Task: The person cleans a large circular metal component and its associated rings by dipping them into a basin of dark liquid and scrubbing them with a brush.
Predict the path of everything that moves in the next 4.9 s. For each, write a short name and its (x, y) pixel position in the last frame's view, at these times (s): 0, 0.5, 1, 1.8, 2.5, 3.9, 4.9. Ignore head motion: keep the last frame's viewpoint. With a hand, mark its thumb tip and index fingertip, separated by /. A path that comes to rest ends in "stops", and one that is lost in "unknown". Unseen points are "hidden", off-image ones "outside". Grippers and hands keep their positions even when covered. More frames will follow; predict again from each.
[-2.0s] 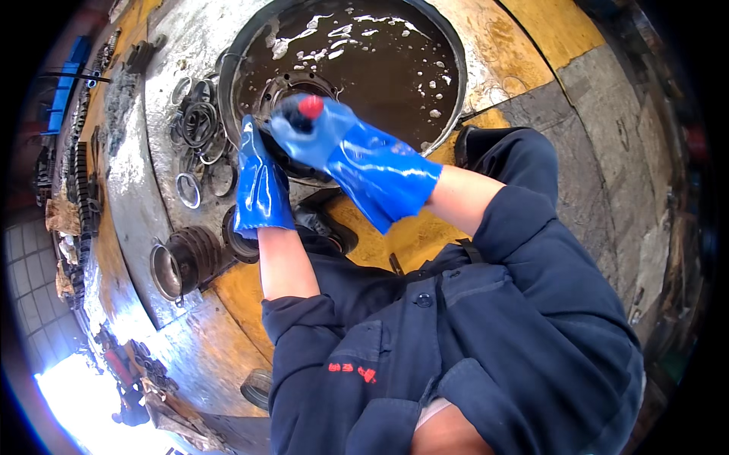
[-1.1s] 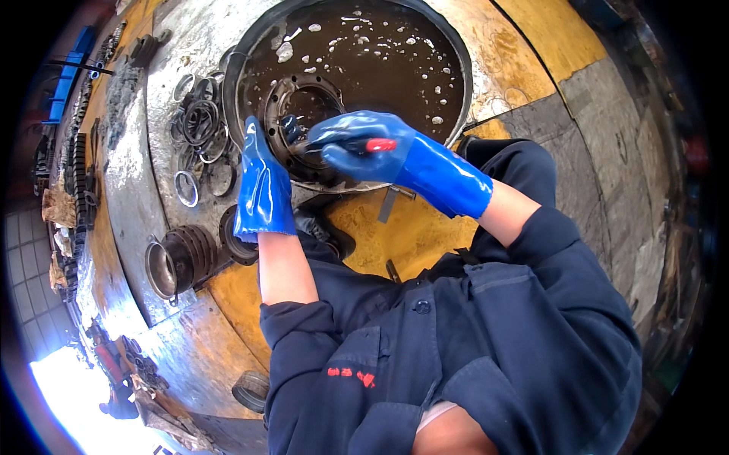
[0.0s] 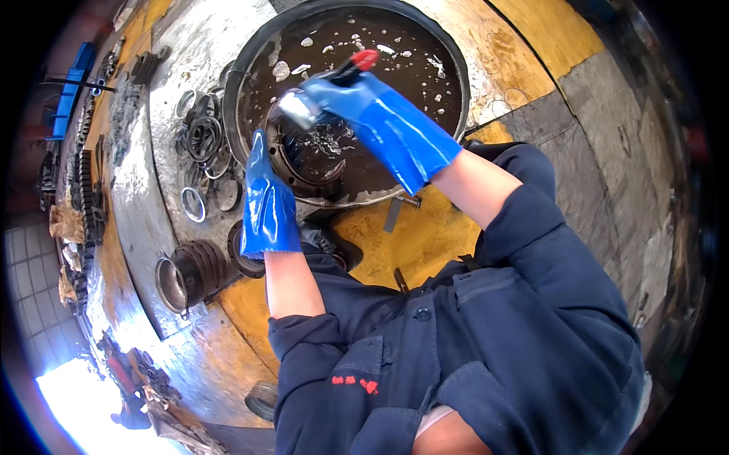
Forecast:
large dark metal flange ring: (308, 141) (305, 142) (308, 135) (310, 147) (317, 138) (317, 151) (296, 153)
brush with red-tipped black handle: (325, 86) (368, 107) (341, 120) (343, 77) (382, 85) (363, 88) (323, 78)
left hand: (256, 136)/(271, 128) (266, 134)/(272, 132) (296, 124)/(292, 121) (314, 150)/(301, 133) (316, 159)/(308, 144) (322, 123)/(311, 118) (300, 169)/(293, 149)
right hand: (309, 92)/(312, 106) (360, 103)/(366, 118) (331, 127)/(338, 120) (323, 75)/(327, 92) (366, 77)/(368, 87) (355, 83)/(355, 93) (312, 79)/(318, 100)

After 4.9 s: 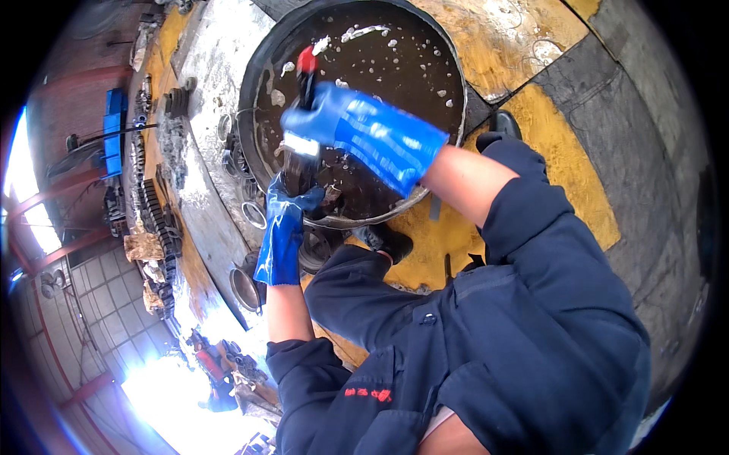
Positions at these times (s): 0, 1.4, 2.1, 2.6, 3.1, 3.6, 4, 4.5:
large dark metal flange ring: (313, 176) (321, 169) (320, 164) (328, 170) (315, 174) (323, 163) (318, 168) (322, 164)
brush with red-tipped black handle: (304, 114) (328, 98) (368, 104) (368, 87) (299, 128) (367, 89) (335, 80) (345, 75)
left hand: (319, 191)/(310, 172) (311, 181)/(302, 171) (302, 159)/(299, 153) (328, 141)/(320, 133) (319, 184)/(310, 157) stops
right hand: (291, 122)/(308, 134) (311, 96)/(310, 112) (358, 101)/(361, 111) (356, 80)/(363, 89) (287, 130)/(303, 140) (360, 85)/(368, 89) (328, 77)/(332, 94) (328, 81)/(341, 94)

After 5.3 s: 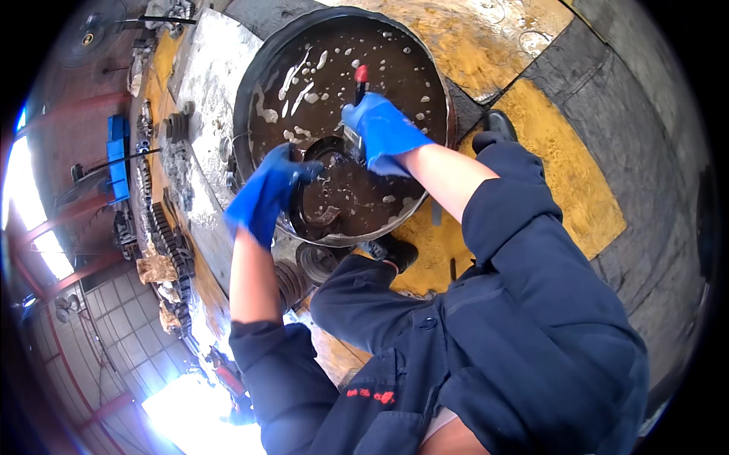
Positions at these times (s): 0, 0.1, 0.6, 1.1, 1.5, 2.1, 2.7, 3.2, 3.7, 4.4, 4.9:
brush with red-tipped black handle: (358, 115) (345, 124) (307, 103) (337, 100) (290, 141) (339, 121) (293, 147) (290, 144) (318, 138) (327, 126) (285, 160)
left hand: (318, 170)/(307, 160) (319, 164)/(307, 160) (309, 212)/(296, 184) (309, 208)/(299, 187) (307, 209)/(294, 186) (290, 200)/(285, 197) (305, 207)/(289, 190) (307, 209)/(288, 189) (305, 211)/(286, 190) (259, 193)/(287, 182) (243, 208)/(280, 186)
right hand: (341, 115)/(343, 117) (338, 121)/(345, 122) (295, 110)/(308, 119) (312, 99)/(327, 105) (278, 144)/(290, 142) (329, 122)/(340, 127) (287, 154)/(290, 155) (288, 151)/(293, 155) (307, 138)/(321, 141) (316, 137)/(318, 138) (281, 165)/(283, 162)

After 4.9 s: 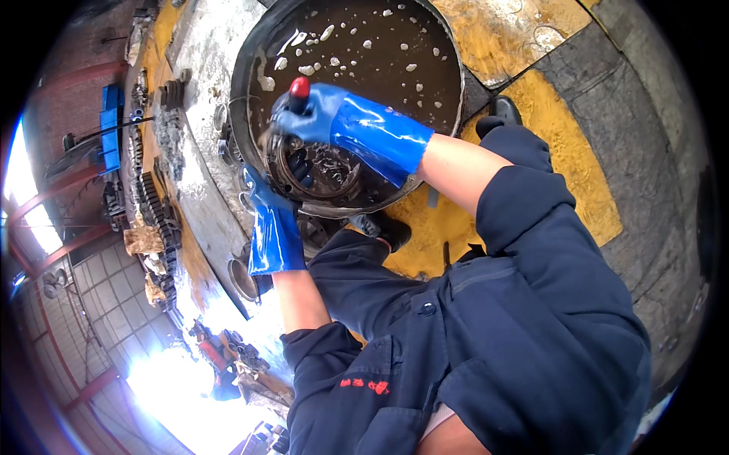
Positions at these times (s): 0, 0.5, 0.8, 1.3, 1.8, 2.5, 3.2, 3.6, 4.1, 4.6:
large dark metal flange ring: (313, 156) (317, 150) (315, 151) (315, 152) (314, 155) (319, 150) (339, 166) (352, 168) (358, 171) (359, 171)
brush with red-tipped black handle: (290, 115) (354, 92) (324, 128) (341, 148) (300, 152) (339, 122) (325, 119) (341, 126) (332, 128) (345, 126)
left hand: (239, 165)/(279, 146) (255, 155)/(288, 149) (257, 152)/(290, 147) (255, 153)/(287, 147) (241, 161)/(281, 149) (286, 153)/(297, 151) (319, 167)/(327, 161) (337, 180)/(347, 164) (355, 186)/(363, 172) (341, 191)/(354, 181)
right hand: (287, 119)/(288, 117) (341, 103)/(351, 99) (322, 136)/(313, 127) (338, 160)/(345, 154) (294, 161)/(293, 161) (329, 131)/(333, 127) (325, 139)/(330, 130) (340, 145)/(343, 136) (337, 143)/(334, 135) (342, 146)/(341, 139)

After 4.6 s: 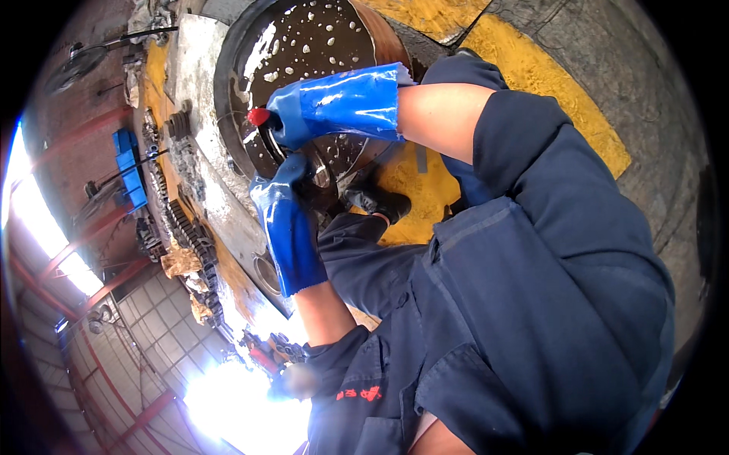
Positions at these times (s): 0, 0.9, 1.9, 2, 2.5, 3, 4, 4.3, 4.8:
left hand: (286, 172)/(298, 162) (293, 160)/(304, 155) (291, 161)/(301, 154) (293, 161)/(302, 158) (292, 162)/(303, 157) (291, 158)/(304, 158) (289, 160)/(302, 155) (294, 168)/(299, 153) (296, 167)/(302, 150)

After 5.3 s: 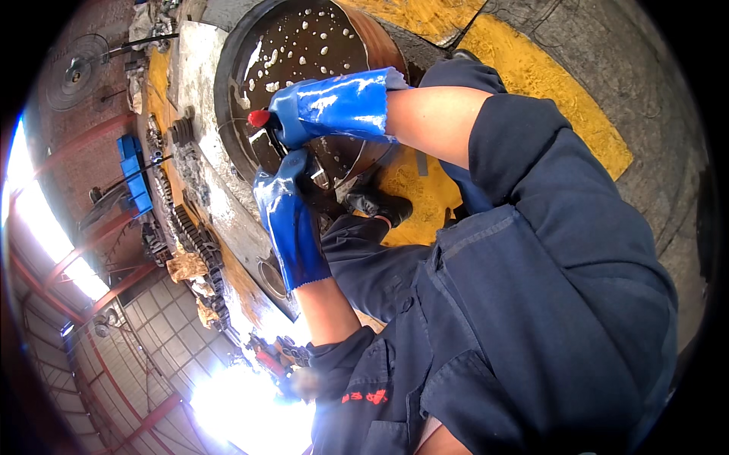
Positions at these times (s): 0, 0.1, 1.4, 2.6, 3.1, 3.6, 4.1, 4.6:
large dark metal flange ring: (296, 152) (296, 152) (297, 151) (298, 149) (297, 149) (297, 150) (296, 151) (271, 183)
brush with red-tipped black handle: (278, 122) (278, 121) (277, 121) (278, 119) (277, 120) (277, 119) (279, 120) (285, 142)
left hand: (298, 176)/(299, 158) (299, 174)/(298, 159) (299, 173)/(301, 156) (303, 154)/(296, 158) (301, 153)/(296, 161) (299, 151)/(300, 164) (296, 167)/(303, 155) (265, 199)/(268, 185)
right hand: (286, 134)/(290, 130) (286, 134)/(290, 129) (285, 134)/(288, 127) (287, 133)/(288, 128) (288, 132)/(291, 127) (288, 132)/(289, 127) (288, 136)/(289, 130) (281, 154)/(285, 146)

